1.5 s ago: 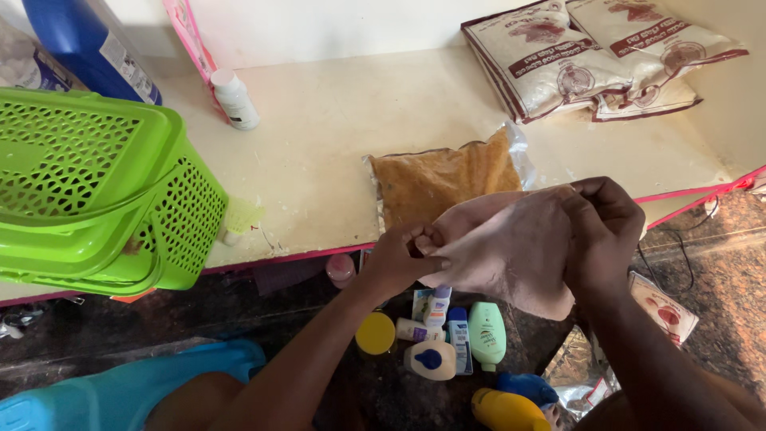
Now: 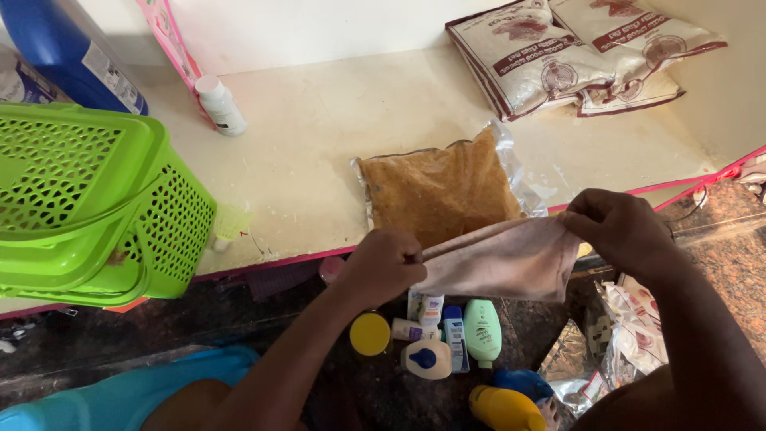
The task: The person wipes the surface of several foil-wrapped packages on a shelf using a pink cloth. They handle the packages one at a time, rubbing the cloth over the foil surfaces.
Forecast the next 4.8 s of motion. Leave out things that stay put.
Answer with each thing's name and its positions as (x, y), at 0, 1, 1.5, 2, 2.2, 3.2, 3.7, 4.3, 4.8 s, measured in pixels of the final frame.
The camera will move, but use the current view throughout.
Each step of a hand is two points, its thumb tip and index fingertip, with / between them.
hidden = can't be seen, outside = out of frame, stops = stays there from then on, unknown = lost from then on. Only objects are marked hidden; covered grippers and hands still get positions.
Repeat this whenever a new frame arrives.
pink cloth: (503, 260) (450, 269) (478, 263) (455, 212) (455, 213) (444, 217) (454, 218) (459, 179) (432, 184)
left hand: (419, 270)/(411, 269) (372, 255)/(368, 254) (381, 256)/(381, 245) (390, 206)/(375, 205) (401, 224)/(378, 219) (388, 230)/(396, 229) (402, 254)/(359, 213) (379, 162)/(388, 162) (399, 202)/(383, 199)
right hand: (570, 221)/(576, 222) (530, 245)/(530, 252) (569, 193)/(568, 202) (517, 185)/(539, 180) (513, 217)/(544, 223) (494, 261)/(528, 247) (527, 251)/(541, 236) (544, 163)/(530, 153) (452, 210)/(437, 181)

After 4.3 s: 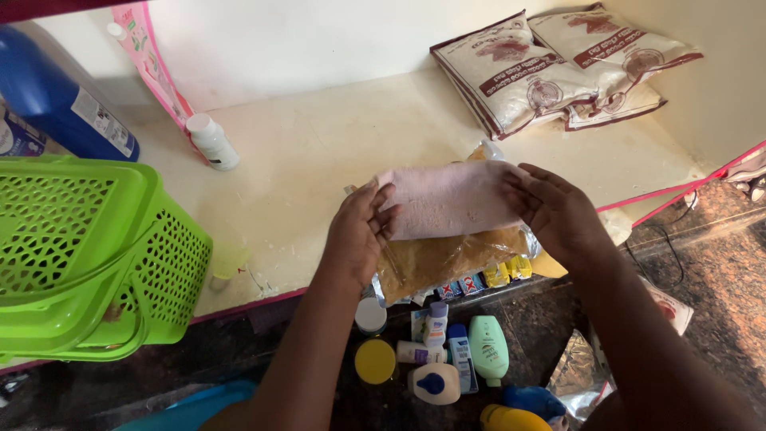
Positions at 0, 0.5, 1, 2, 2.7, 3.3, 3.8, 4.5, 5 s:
pink cloth: (450, 200) (424, 207) (443, 178) (473, 178) (544, 211) (538, 297) (539, 232) (541, 212) (536, 250)
foil packet of brown powder: (448, 245) (448, 245) (426, 226) (427, 229) (436, 223) (449, 216) (485, 201) (433, 188) (437, 183)
left hand: (369, 189)/(378, 187) (392, 226)/(376, 223) (375, 222)/(356, 219) (388, 256)/(371, 219) (406, 276)/(381, 219) (392, 278)/(397, 243) (371, 209)/(378, 194) (377, 174)/(340, 168) (384, 212)/(372, 223)
right hand: (532, 180)/(517, 170) (445, 231)/(428, 203) (429, 202)/(421, 166) (418, 214)/(412, 174) (574, 249)/(541, 224) (539, 228)/(520, 254) (570, 165)/(544, 179) (548, 156)/(525, 180) (521, 194)/(527, 196)

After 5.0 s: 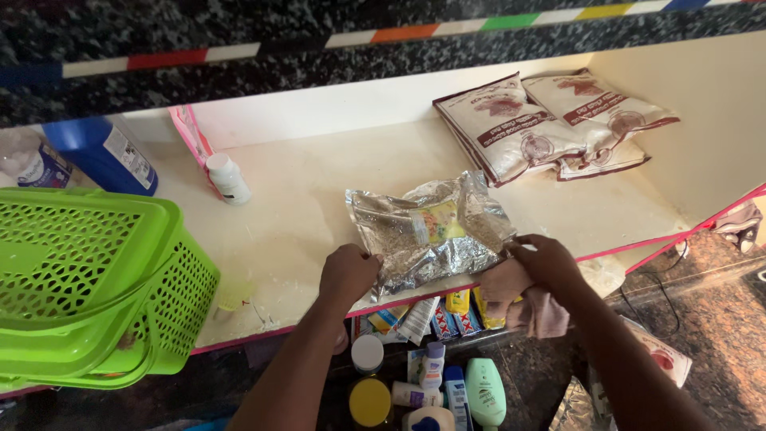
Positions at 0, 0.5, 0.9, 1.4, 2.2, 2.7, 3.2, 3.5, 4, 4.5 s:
pink cloth: (524, 299) (539, 291) (484, 315) (458, 306) (470, 275) (479, 261) (486, 266) (478, 271) (487, 272) (497, 277)
foil packet of brown powder: (431, 233) (435, 240) (435, 239) (433, 229) (419, 226) (413, 231) (419, 228) (420, 230) (418, 227) (422, 232)
left hand: (380, 258)/(368, 268) (374, 264)/(369, 271) (380, 256)/(358, 265) (379, 250)/(372, 255) (443, 267)/(435, 213) (453, 269)/(415, 214) (456, 279)/(413, 218) (447, 262)/(418, 218) (455, 262)/(423, 232) (452, 261)/(415, 207)
right hand: (510, 246)/(515, 247) (533, 244)/(535, 249) (465, 269)/(474, 235) (454, 266)/(456, 233) (483, 233)/(490, 231) (492, 234)/(498, 238) (493, 237)/(500, 239) (487, 243)/(493, 244) (496, 239)/(504, 240) (501, 243)/(509, 245)

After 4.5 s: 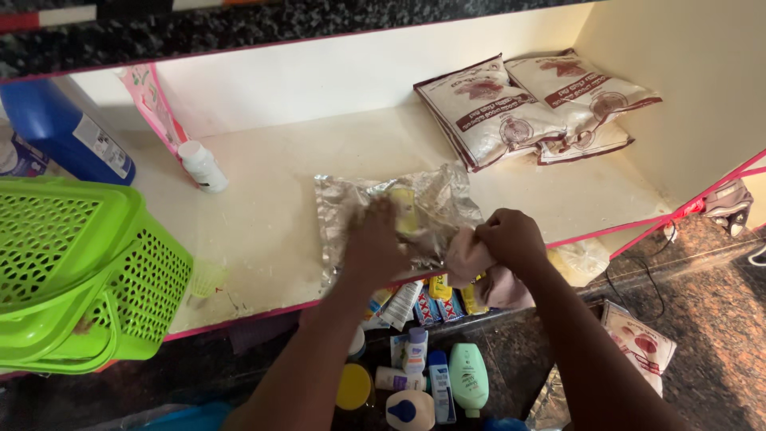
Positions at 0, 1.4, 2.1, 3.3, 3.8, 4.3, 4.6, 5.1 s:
pink cloth: (476, 263) (493, 232) (403, 248) (377, 246) (376, 228) (384, 196) (420, 186) (469, 194)
foil packet of brown powder: (400, 218) (401, 228) (428, 227) (426, 225) (424, 223) (409, 228) stops
left hand: (427, 247)/(391, 193) (390, 220)/(360, 193) (350, 254)/(350, 255) (342, 258)/(341, 257) (344, 260)/(344, 260) (340, 256)/(334, 255) stops
right hand: (480, 229)/(489, 231) (506, 186)/(505, 193) (350, 283)/(351, 254) (359, 290)/(353, 267) (331, 245)/(332, 219) (379, 197)/(383, 188) (424, 194)/(425, 183) (476, 204)/(470, 189)

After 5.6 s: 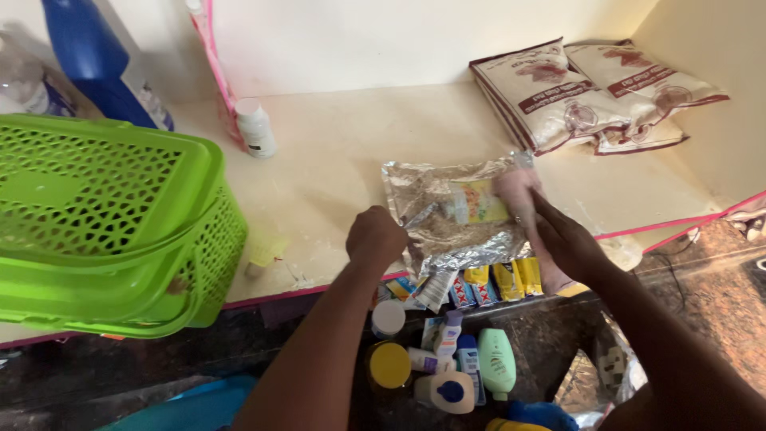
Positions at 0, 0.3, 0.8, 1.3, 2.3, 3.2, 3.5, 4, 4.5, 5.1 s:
pink cloth: (529, 213) (518, 193) (463, 207) (486, 175) (465, 211) (512, 222) (477, 239) (500, 224) (487, 230) (517, 255)
foil packet of brown powder: (464, 213) (461, 215) (483, 213) (460, 219) (478, 211) (457, 212) (473, 210) (462, 205) (473, 207) (462, 210)
left hand: (396, 232)/(384, 227) (398, 223)/(382, 224) (387, 207)/(384, 206) (379, 213)/(377, 221) (386, 203)/(384, 209) (379, 204)/(377, 207) (399, 218)/(374, 198) (420, 257)/(407, 237) (441, 268)/(416, 231) (441, 274)/(422, 234)
right hand: (536, 227)/(532, 194) (498, 210)/(508, 185) (394, 213)/(382, 190) (472, 184)/(473, 173) (392, 212)/(392, 189) (521, 269)/(511, 232) (448, 284)/(446, 245) (506, 269)/(490, 228) (465, 274)/(458, 240) (516, 218)/(517, 215)

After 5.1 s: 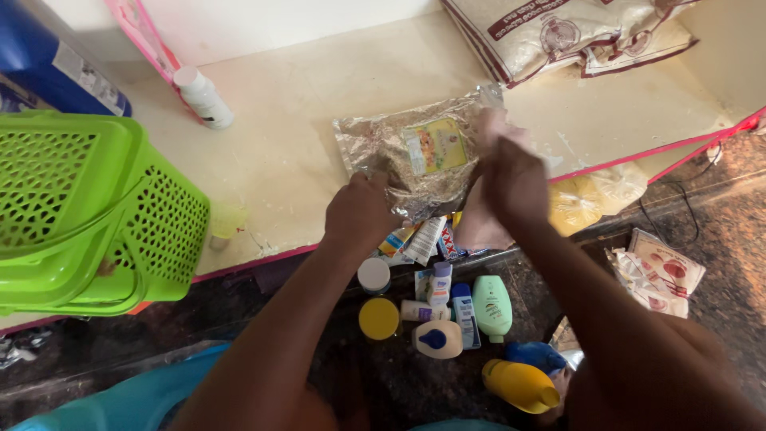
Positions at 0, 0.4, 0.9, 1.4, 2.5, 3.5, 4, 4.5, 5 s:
pink cloth: (485, 198) (486, 194) (481, 177) (435, 182) (455, 146) (499, 178) (413, 192) (419, 165) (442, 210)
foil packet of brown powder: (421, 156) (425, 157) (419, 156) (438, 157) (435, 157) (416, 162) (430, 161) (438, 159) (426, 166)
left hand: (403, 224)/(383, 184) (408, 228)/(382, 186) (405, 250)/(383, 198) (382, 220)/(348, 177) (384, 222)/(349, 192) (396, 221)/(366, 211) (356, 218)/(359, 208) (360, 233)/(337, 175) (367, 221)/(338, 172)
right hand: (480, 158)/(484, 155) (484, 140)/(483, 133) (485, 140)/(490, 143) (391, 228)/(375, 199) (398, 151)/(396, 111) (497, 183)/(521, 156) (386, 227)/(389, 184) (346, 167)/(339, 134) (367, 223)/(355, 189)

